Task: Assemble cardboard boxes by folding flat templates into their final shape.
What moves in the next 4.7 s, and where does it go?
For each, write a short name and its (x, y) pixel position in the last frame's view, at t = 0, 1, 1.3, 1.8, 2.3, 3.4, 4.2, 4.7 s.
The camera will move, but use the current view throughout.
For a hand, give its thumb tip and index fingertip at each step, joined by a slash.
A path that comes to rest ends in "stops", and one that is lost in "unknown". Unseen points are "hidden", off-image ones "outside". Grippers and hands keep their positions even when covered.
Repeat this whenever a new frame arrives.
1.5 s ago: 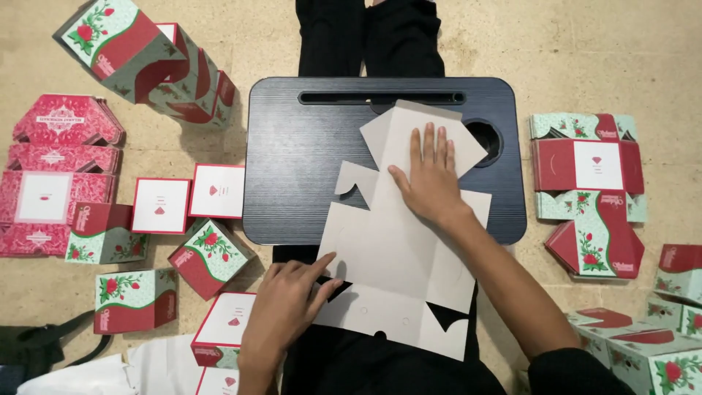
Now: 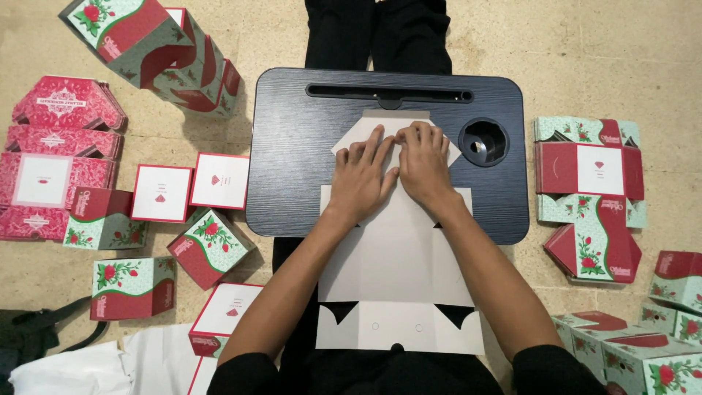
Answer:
left hand: (398, 169)/(391, 139) (394, 172)/(394, 131) (397, 171)/(391, 131) (407, 169)/(407, 123) (416, 163)/(434, 118) (393, 165)/(390, 128) (428, 164)/(406, 130) (406, 146)/(404, 132)
right hand: (406, 147)/(399, 143) (400, 145)/(391, 136) (430, 141)/(413, 126) (428, 144)/(420, 124) (431, 144)/(437, 158) (446, 136)/(438, 120) (467, 131)/(456, 116) (431, 142)/(422, 127)

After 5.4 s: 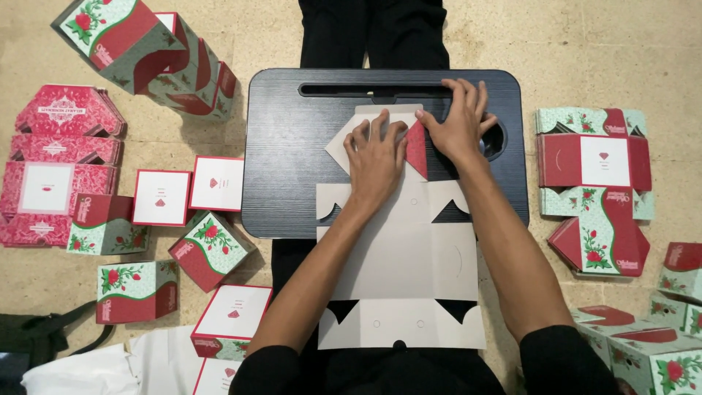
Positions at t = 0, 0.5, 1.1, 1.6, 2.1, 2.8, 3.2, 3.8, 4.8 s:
left hand: (404, 141)/(404, 130) (401, 140)/(401, 130) (402, 140)/(400, 130) (402, 138)/(400, 127) (402, 139)/(400, 128) (379, 115)/(393, 116) (371, 120)/(377, 113) (322, 141)/(331, 141) (357, 134)/(358, 122)
right hand: (419, 114)/(443, 85) (415, 170)/(436, 126) (414, 130)/(453, 79) (416, 161)/(440, 107) (416, 181)/(436, 128) (373, 199)/(365, 167) (368, 169)/(376, 136) (369, 173)/(349, 149) (382, 169)/(377, 147)

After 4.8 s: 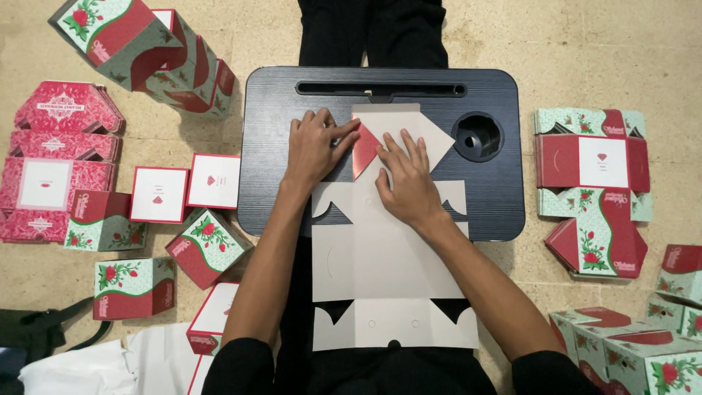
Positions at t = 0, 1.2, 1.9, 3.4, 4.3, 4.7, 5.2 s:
flat cardboard box template: (391, 227) (391, 226) (389, 227) (390, 225) (384, 209) stops
left hand: (357, 135)/(358, 123) (365, 181)/(361, 121) (358, 124)/(355, 121) (364, 179)/(360, 126) (320, 164)/(347, 162) (349, 171)/(353, 159) (379, 198)/(384, 172)
right hand: (382, 171)/(377, 148) (382, 168)/(375, 146) (383, 169)/(374, 145) (434, 145)/(456, 128) (445, 158)/(439, 164) (422, 169)/(426, 162) (422, 141)/(420, 137)

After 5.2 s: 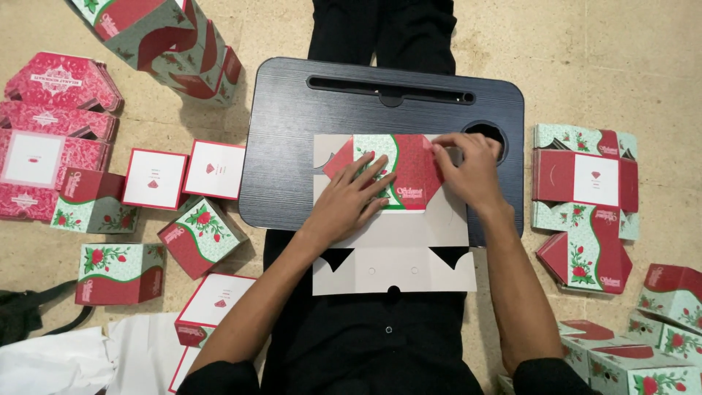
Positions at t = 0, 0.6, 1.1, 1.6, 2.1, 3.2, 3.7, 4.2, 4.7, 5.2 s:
flat cardboard box template: (391, 214) (390, 215) (391, 214) (393, 214) (393, 215) (394, 215) (392, 216) (393, 218) (397, 212) (394, 186)
left hand: (389, 201)/(396, 175) (392, 201)/(399, 178) (392, 198)/(399, 165) (391, 197)/(400, 165) (390, 201)/(401, 170) (391, 200)/(400, 169) (390, 200)/(400, 169) (403, 219)/(401, 171) (402, 146)/(400, 117) (416, 186)/(419, 163)
right hand: (435, 147)/(434, 143) (350, 136)/(374, 79) (362, 133)/(380, 91) (407, 133)/(427, 96) (400, 134)/(415, 88) (362, 134)/(367, 88) (420, 136)/(436, 101) (452, 146)/(448, 132) (451, 143)/(455, 134) (479, 132)/(475, 126)

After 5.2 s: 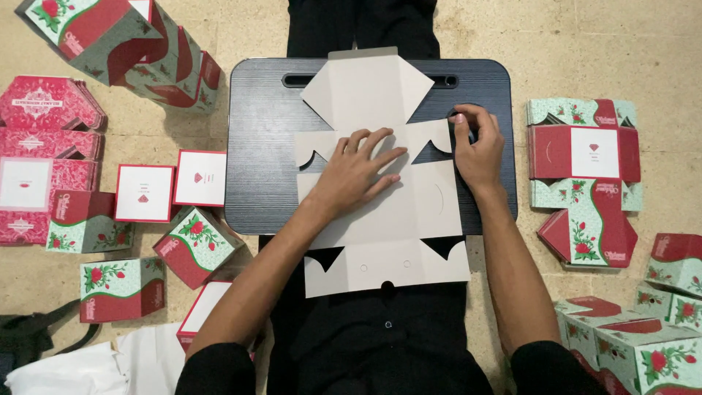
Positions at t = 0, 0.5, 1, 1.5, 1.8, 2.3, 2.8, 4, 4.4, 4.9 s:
left hand: (399, 178)/(401, 154) (398, 179)/(404, 155) (389, 161)/(388, 117) (388, 159)/(391, 145) (384, 158)/(389, 141) (385, 157)/(389, 143) (388, 166)/(391, 145) (385, 160)/(391, 145) (383, 159)/(390, 143) (356, 133)/(371, 134)
right hand: (460, 115)/(456, 110) (462, 128)/(464, 96) (411, 165)/(408, 124) (413, 129)/(435, 88) (399, 119)/(436, 61) (402, 150)/(417, 80) (400, 145)/(438, 80) (403, 163)/(420, 109) (404, 165)/(425, 108) (347, 191)/(352, 159)

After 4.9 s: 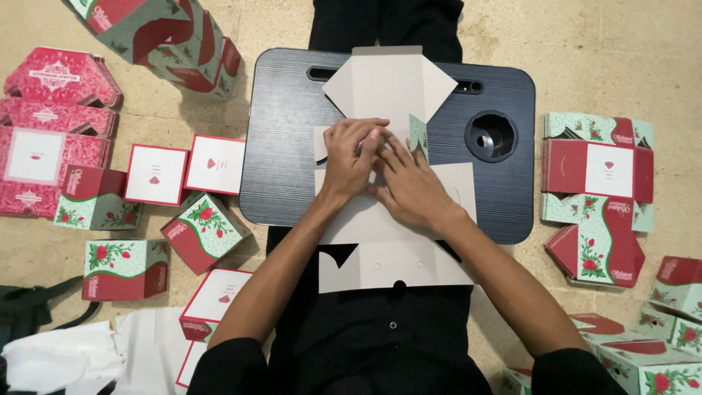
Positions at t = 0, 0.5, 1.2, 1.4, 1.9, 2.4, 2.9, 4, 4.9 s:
left hand: (377, 131)/(391, 134) (323, 125)/(320, 128) (353, 152)/(361, 142) (369, 160)/(370, 148) (355, 141)/(364, 135) (359, 159)/(364, 144) (362, 155)/(360, 148) (366, 166)/(365, 145) (366, 165)/(350, 146)
right hand: (362, 188)/(368, 158) (372, 183)/(370, 148) (376, 177)/(386, 133) (380, 174)/(389, 137) (383, 172)/(389, 144) (382, 170)/(389, 144) (381, 169)/(388, 144) (391, 167)/(390, 142) (406, 156)/(400, 126)

